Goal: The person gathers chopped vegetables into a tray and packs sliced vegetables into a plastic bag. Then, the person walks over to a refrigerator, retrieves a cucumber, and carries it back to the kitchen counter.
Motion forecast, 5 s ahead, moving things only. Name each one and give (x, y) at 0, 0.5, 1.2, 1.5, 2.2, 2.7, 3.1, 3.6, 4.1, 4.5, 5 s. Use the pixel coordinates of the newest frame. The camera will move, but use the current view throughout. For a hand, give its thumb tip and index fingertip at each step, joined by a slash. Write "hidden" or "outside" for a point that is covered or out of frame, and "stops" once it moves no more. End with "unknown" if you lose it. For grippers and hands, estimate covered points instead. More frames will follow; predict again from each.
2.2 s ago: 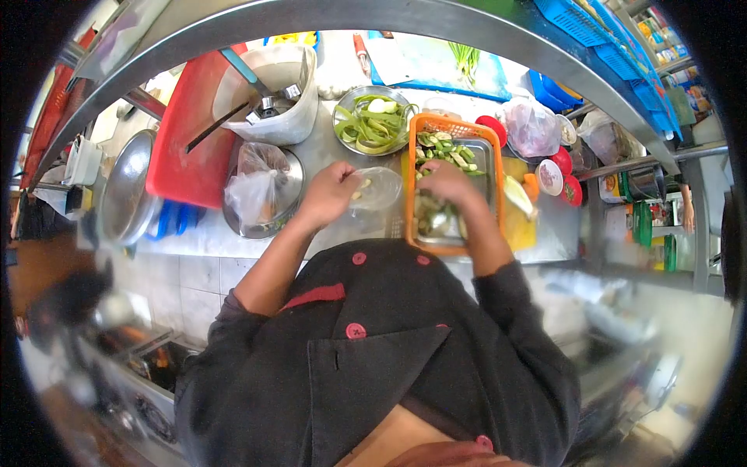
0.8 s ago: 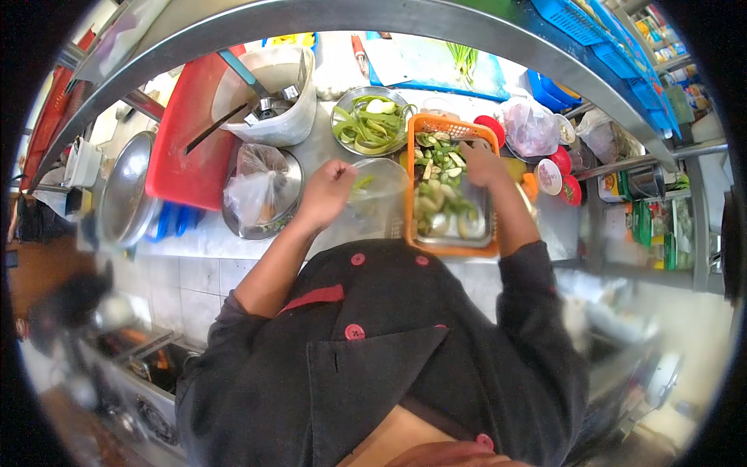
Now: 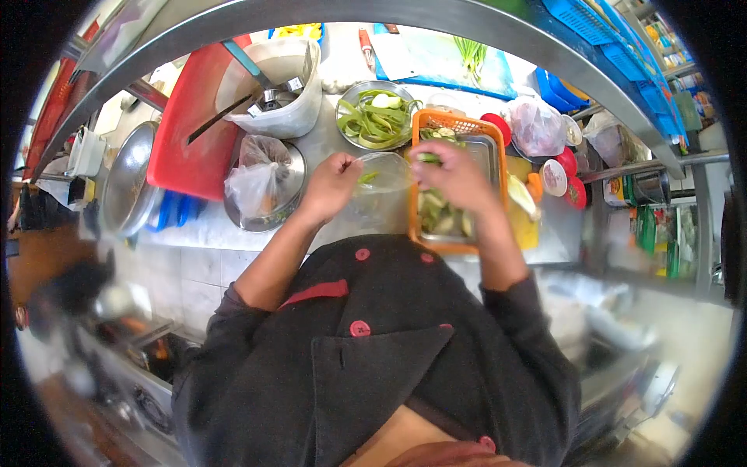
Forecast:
clear plastic bag: (382, 182) (366, 188) (365, 190) (358, 185) (368, 192) (375, 186) (377, 186) (374, 183) (362, 183) (364, 181) (368, 181)
left hand: (359, 162)/(356, 170) (347, 163)/(347, 171) (345, 166)/(346, 173) (345, 164)/(346, 170) (353, 168)/(353, 175) (347, 178)/(347, 189) (352, 183)/(355, 195) (350, 177)/(351, 185) (336, 178)/(337, 187) (337, 173)/(338, 181) (340, 170)/(341, 177)
right hand: (416, 166)/(414, 155) (434, 150)/(432, 131) (422, 190)/(423, 185) (373, 192)/(378, 190) (373, 170)/(372, 174) (416, 176)/(414, 167) (451, 219)/(449, 201) (466, 196)/(462, 177) (471, 203)/(471, 188) (501, 193)/(498, 184) (480, 211)/(482, 203)

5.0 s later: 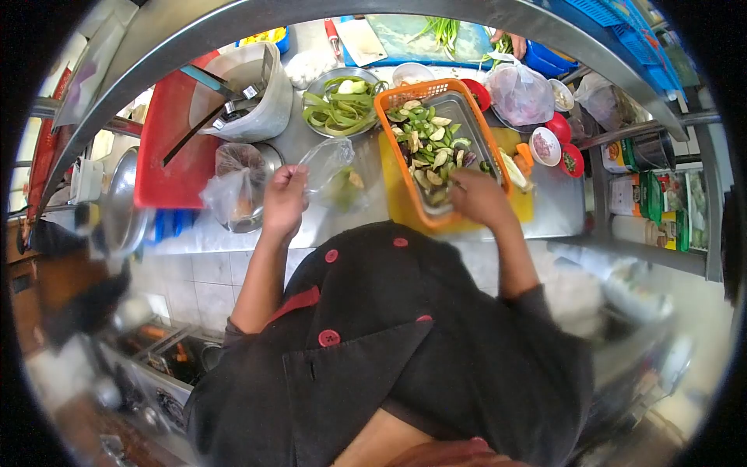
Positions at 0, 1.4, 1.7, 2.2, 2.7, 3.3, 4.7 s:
clear plastic bag: (333, 173) (290, 161) (290, 153) (300, 149) stops
pale cabbage wedge: (514, 170) (514, 170) (514, 170) (514, 170) (514, 170) (507, 156) (541, 149)
left hand: (302, 167)/(304, 174) (253, 156)/(258, 157) (245, 145)/(248, 143) (276, 175)/(261, 168) (270, 205)/(258, 196) (276, 213)/(266, 206) (300, 216)/(293, 211)
right hand: (456, 189)/(458, 180) (512, 163)/(508, 148) (602, 400)/(601, 427) (545, 170)/(547, 146) (517, 182)/(533, 152) (509, 173)/(522, 149) (530, 160)/(543, 148)

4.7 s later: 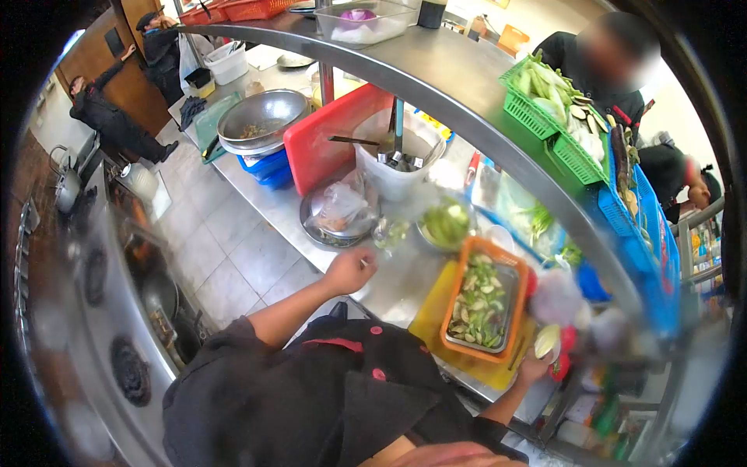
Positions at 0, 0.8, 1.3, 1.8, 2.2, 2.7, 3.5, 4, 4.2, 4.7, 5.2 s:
pale cabbage wedge: (546, 341) (498, 257) (494, 266) (443, 272) (404, 261) (511, 296) (498, 322) stops
carrot pieces: hidden (479, 253) (473, 258) (436, 279) (426, 275) (417, 272) (465, 252) (452, 256) (430, 261) (441, 245) (474, 225)
left hand: (374, 265)/(370, 258) (369, 282)/(364, 280) (370, 281)/(365, 278) (374, 282)/(370, 278) (397, 255)/(412, 260) (412, 261)/(420, 267) (462, 252)/(467, 247) (442, 257)/(446, 250) (422, 260)/(428, 255) (431, 247)/(438, 239) (468, 221)/(474, 222)
right hand: (533, 345)/(547, 342) (507, 268)/(493, 250) (506, 274)/(485, 251) (439, 284)/(441, 275) (402, 272)/(406, 262) (499, 305)/(511, 301) (487, 401)/(491, 405) (412, 419)/(409, 417) (402, 414)/(400, 414) (399, 432)/(398, 432) (363, 433)/(366, 435)

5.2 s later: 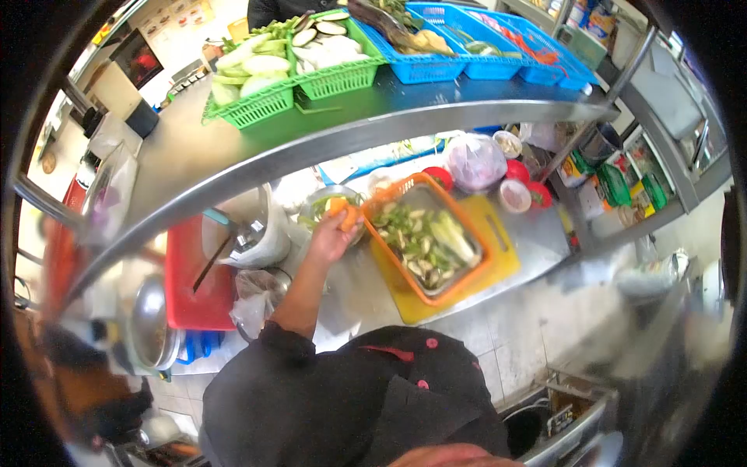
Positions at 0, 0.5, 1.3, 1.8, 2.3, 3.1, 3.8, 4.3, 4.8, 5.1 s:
carrot pieces: (342, 214) (350, 218) hidden hidden (353, 159) (449, 184) hidden hidden hidden hidden
left hand: (340, 211)/(345, 204) (340, 210)/(350, 205) (363, 162)/(356, 156) (369, 162)/(364, 157) (352, 153)/(341, 145) (506, 343)/(507, 338) (634, 314)/(631, 312) (655, 279)/(651, 278) (642, 241)/(638, 242) (612, 227)/(610, 228)
right hand: (476, 398)/(479, 397) (481, 392)/(485, 394) (475, 410)/(476, 410) (464, 423)/(465, 426) (484, 412)/(484, 414) (536, 372)/(534, 376) (601, 343)/(597, 344) (634, 322)/(633, 322) (631, 331)/(629, 334) (647, 301)/(647, 304)

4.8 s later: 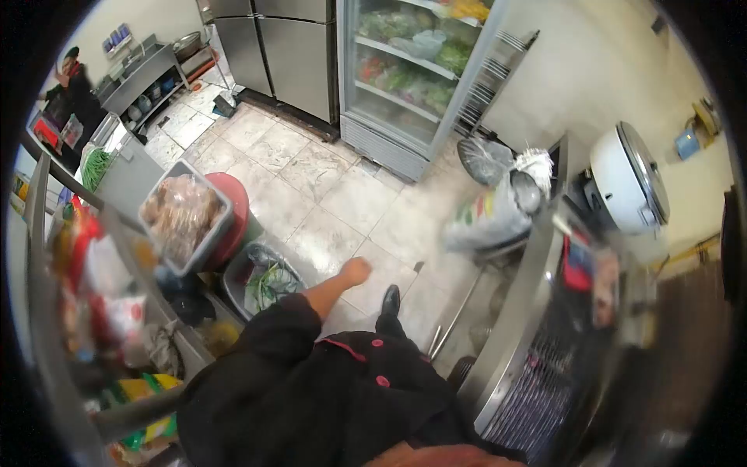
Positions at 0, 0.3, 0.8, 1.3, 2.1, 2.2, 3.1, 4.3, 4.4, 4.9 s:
glass refrigerator door: (411, 68) (411, 68) (411, 68) (413, 1) outside (456, 52) (461, 93) (461, 93) (460, 100) (440, 73)
left hand: (368, 270)/(364, 272) (303, 282)/(303, 283) (310, 119)/(309, 123) outside outside outside outside outside outside outside
right hand: (430, 391)/(431, 393) (463, 314)/(466, 317) (423, 191)/(422, 194) (404, 188)/(404, 189) (330, 108)/(331, 114) (328, 112)/(327, 120) (352, 164)/(345, 172) (335, 147)/(335, 157) (339, 156)/(332, 163) (324, 121)/(324, 125)

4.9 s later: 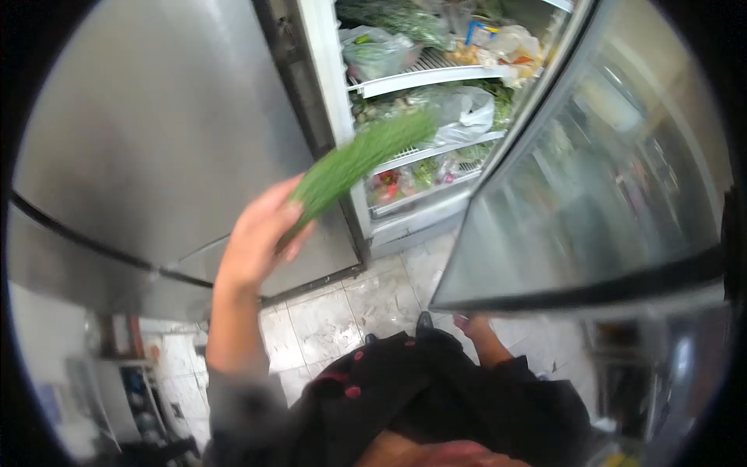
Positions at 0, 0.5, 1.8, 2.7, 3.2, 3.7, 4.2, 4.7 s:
glass refrigerator door: (589, 187) (446, 116) hidden hidden hidden hidden hidden hidden
green cucumber: (350, 167) (435, 305) (646, 306) (663, 390) (652, 439) outside hidden hidden
left hand: (289, 221)/(309, 201) (438, 291)/(432, 289) (644, 308)/(656, 308) (662, 389)/(662, 389) (655, 435)/(652, 437) outside unknown
right hand: (471, 299)/(461, 299) (429, 326)/(423, 309) (651, 322)/(646, 309) (646, 417)/(646, 414) outside unknown

